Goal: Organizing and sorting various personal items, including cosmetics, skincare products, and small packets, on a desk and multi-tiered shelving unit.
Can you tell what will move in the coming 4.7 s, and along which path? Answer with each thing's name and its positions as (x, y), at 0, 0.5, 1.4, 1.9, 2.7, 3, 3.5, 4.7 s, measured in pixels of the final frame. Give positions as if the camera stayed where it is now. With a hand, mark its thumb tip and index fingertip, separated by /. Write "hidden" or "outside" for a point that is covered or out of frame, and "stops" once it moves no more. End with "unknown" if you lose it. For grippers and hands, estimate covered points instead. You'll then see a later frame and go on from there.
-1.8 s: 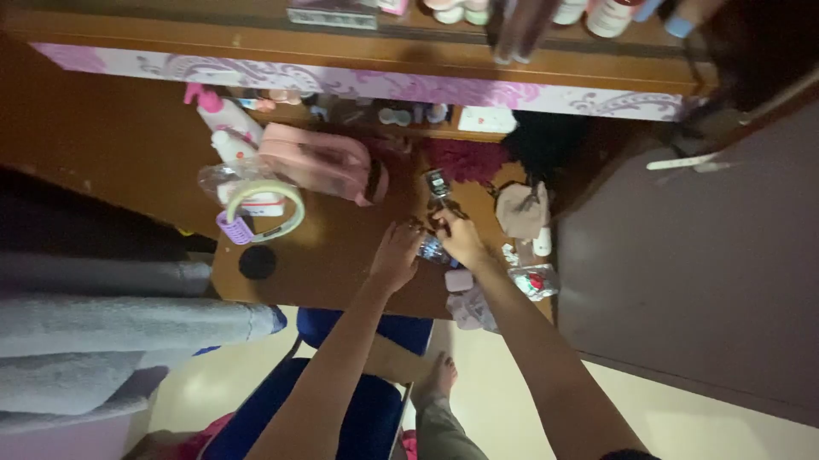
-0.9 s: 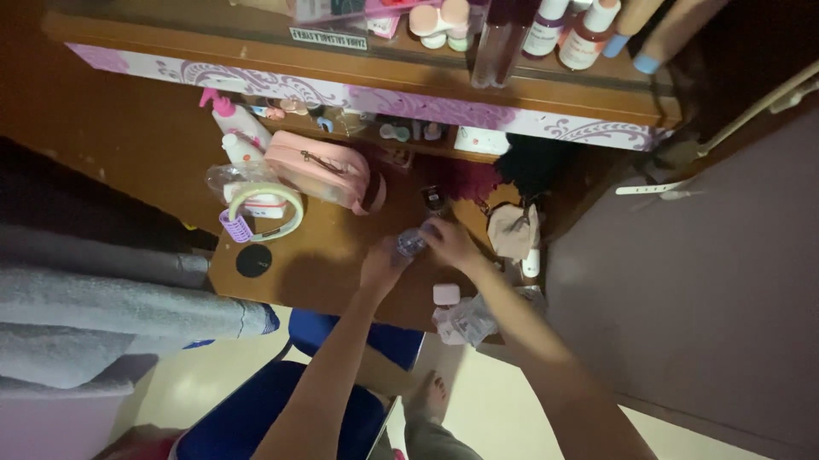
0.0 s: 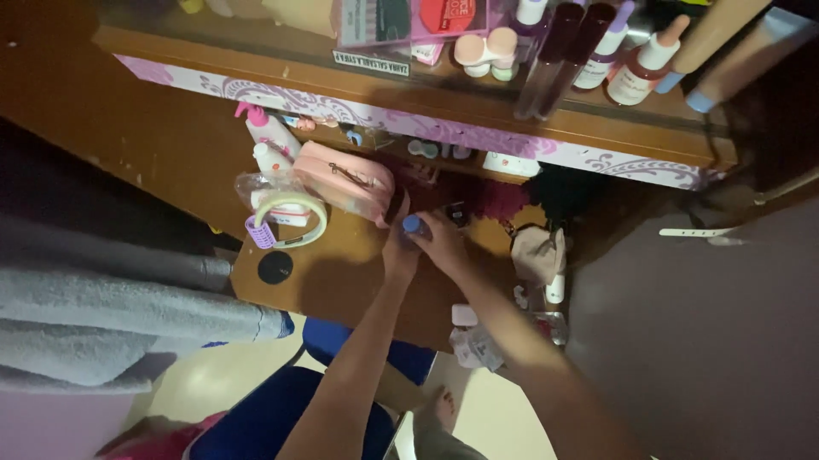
small clear bottle with blue cap: (411, 231) (411, 221) (407, 199) stops
white earbud case: (465, 314) (465, 314) (465, 314) (465, 314) (470, 314) (465, 312) (442, 304) (281, 270)
left hand: (428, 231)/(405, 208) (423, 216)/(409, 202) (412, 208)/(400, 186) (417, 221)/(405, 210) (478, 325)/(470, 293) (470, 322)/(463, 301) (449, 308)/(439, 291) (293, 275)/(281, 262)
right hand: (409, 233)/(415, 215) (420, 238)/(417, 213) (406, 212)/(418, 185) (425, 232)/(432, 203) (466, 328)/(465, 295) (466, 336)/(466, 306) (447, 313)/(449, 291) (253, 293)/(274, 273)

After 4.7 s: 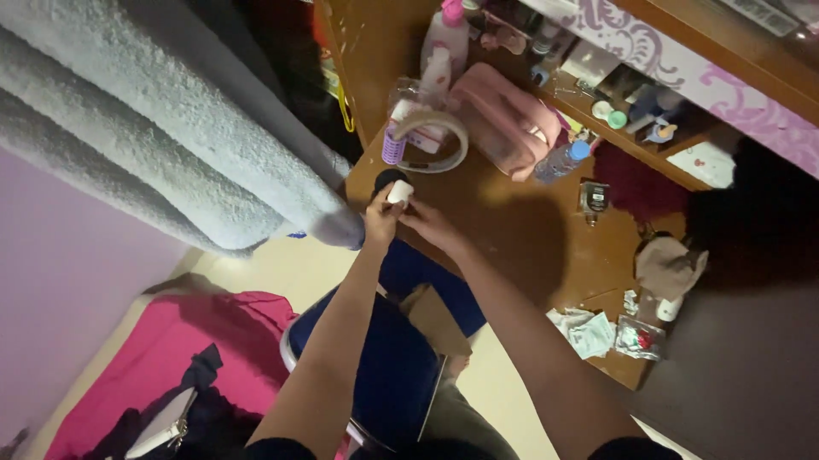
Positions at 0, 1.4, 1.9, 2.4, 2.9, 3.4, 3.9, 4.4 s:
pale blue-white printed sachet: (592, 336) (592, 336) (596, 334) (589, 329) (614, 311) (601, 288) (592, 249) (562, 201)
left hand: (401, 200)/(393, 183) (503, 259)/(506, 261) (591, 329)/(579, 315) (572, 319)/(568, 307) (601, 298)/(592, 293) (581, 262)/(579, 260) (563, 226)/(566, 223) (537, 198)/(537, 194)
right hand: (393, 213)/(404, 196) (531, 268)/(519, 265) (604, 343)/(601, 340) (584, 343)/(595, 336) (604, 314)/(602, 313) (601, 288)/(593, 282) (592, 263)/(590, 255) (556, 215)/(560, 209)

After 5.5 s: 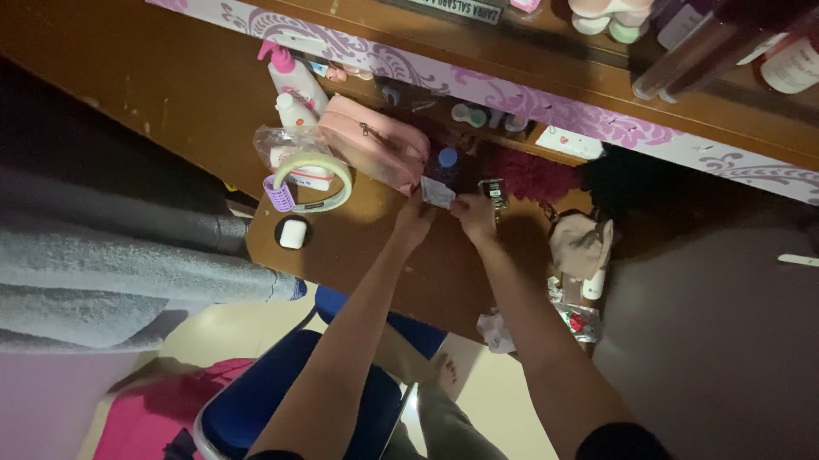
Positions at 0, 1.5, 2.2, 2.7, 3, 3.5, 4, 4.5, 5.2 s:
pale blue-white printed sachet: (438, 193) outside outside outside outside outside outside outside hidden
left hand: (432, 206)/(429, 181) (765, 265)/outside (802, 258)/outside (791, 259)/outside (795, 251)/outside (804, 251)/outside (796, 257)/outside outside unknown
right hand: (451, 202)/(452, 209) outside outside outside outside outside outside outside unknown

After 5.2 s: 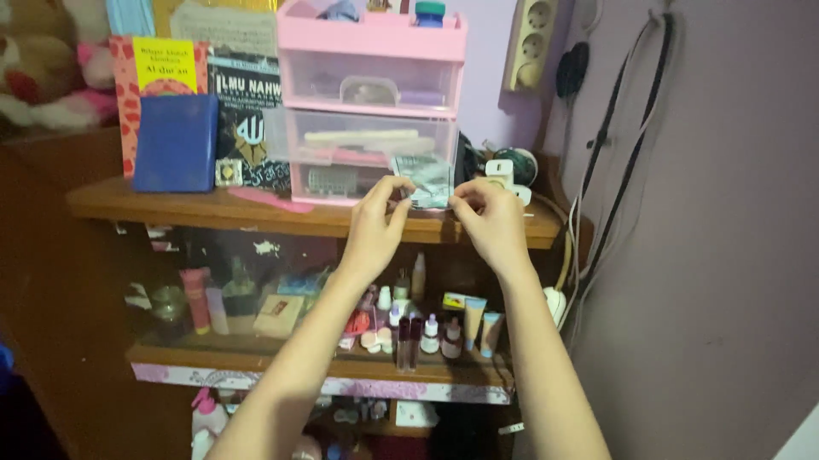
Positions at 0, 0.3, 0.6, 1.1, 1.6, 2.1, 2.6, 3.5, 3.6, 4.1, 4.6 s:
pale blue-white printed sachet: (424, 181) (440, 185) (453, 193) (467, 191) (468, 197) (468, 197) hidden hidden hidden hidden hidden
left hand: (409, 203)/(415, 190) (419, 198)/(430, 189) (429, 198)/(441, 187) (441, 203)/(454, 182) (433, 191)/(424, 191) (425, 327)/(421, 353) outside outside outside outside outside
right hand: (450, 199)/(451, 194) (461, 201)/(459, 198) (473, 196)/(473, 200) (496, 197)/(490, 185) (511, 185)/(505, 171) (450, 332)/(438, 325) outside outside outside outside outside

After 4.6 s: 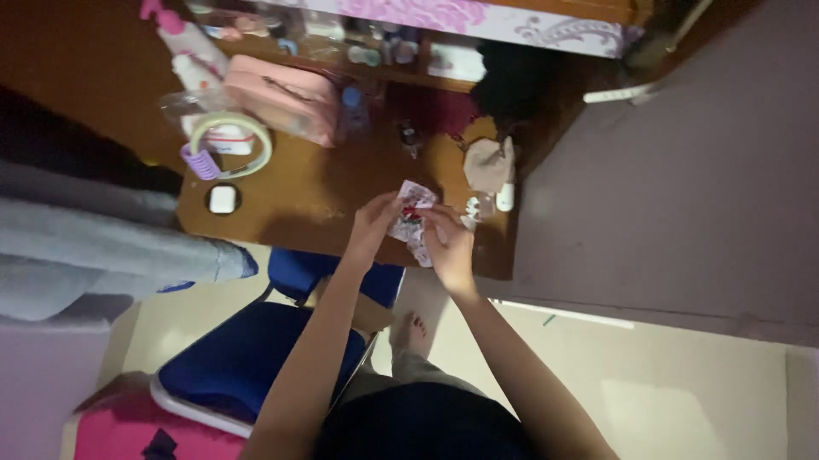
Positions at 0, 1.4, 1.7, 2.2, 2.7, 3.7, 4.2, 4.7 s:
silver packet with red print: (412, 211) (320, 204) (316, 202) (311, 207) (323, 205) (364, 216) (407, 229) (394, 242)
left hand: (399, 198)/(403, 194) (340, 202)/(331, 184) (340, 198)/(333, 180) (323, 201)/(335, 190) (339, 200)/(339, 188) (373, 211)/(374, 207) (400, 233)/(401, 230) (399, 249)/(394, 241)
right hand: (429, 222)/(418, 210) (350, 197)/(353, 186) (351, 193)/(350, 178) (344, 195)/(343, 188) (356, 199)/(355, 190) (391, 204)/(389, 189) (442, 246)/(447, 236) (432, 254)/(437, 245)

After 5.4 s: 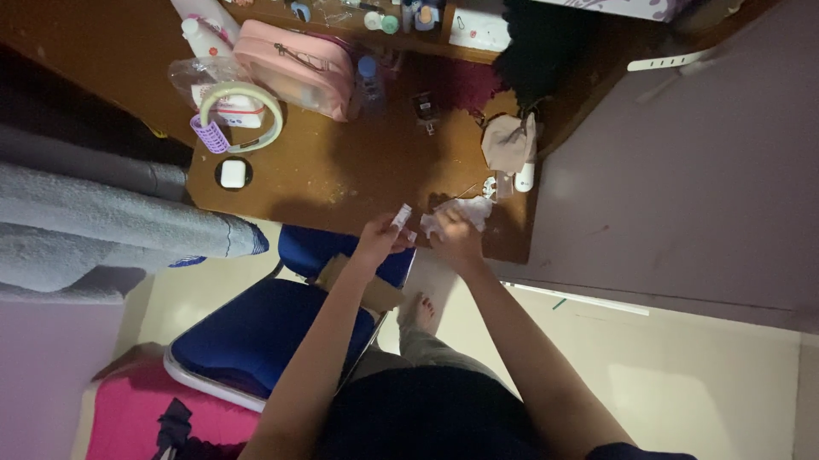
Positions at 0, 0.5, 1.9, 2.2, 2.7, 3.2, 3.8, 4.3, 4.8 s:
silver packet with red print: (401, 217) (379, 220) (371, 208) (375, 211) (385, 214) (371, 182) (341, 154) (288, 165) (214, 207)
crumpled white tissue: (461, 215) (458, 218) (447, 220) (450, 220) (447, 210) (405, 172) (380, 150) (356, 129) (286, 149)
left hand: (396, 226)/(396, 214) (375, 231)/(375, 221) (386, 211)/(392, 210) (389, 216)/(395, 213) (397, 222)/(399, 220) (401, 172)/(400, 187) (368, 144)/(367, 162) (304, 150)/(314, 163) (222, 194)/(241, 192)
right hand: (433, 232)/(437, 221) (411, 242)/(409, 238) (439, 235)/(447, 205) (445, 233)/(454, 209) (446, 228)/(459, 211) (410, 198)/(407, 186) (381, 174)/(380, 144) (355, 140)/(357, 122) (287, 152)/(294, 134)

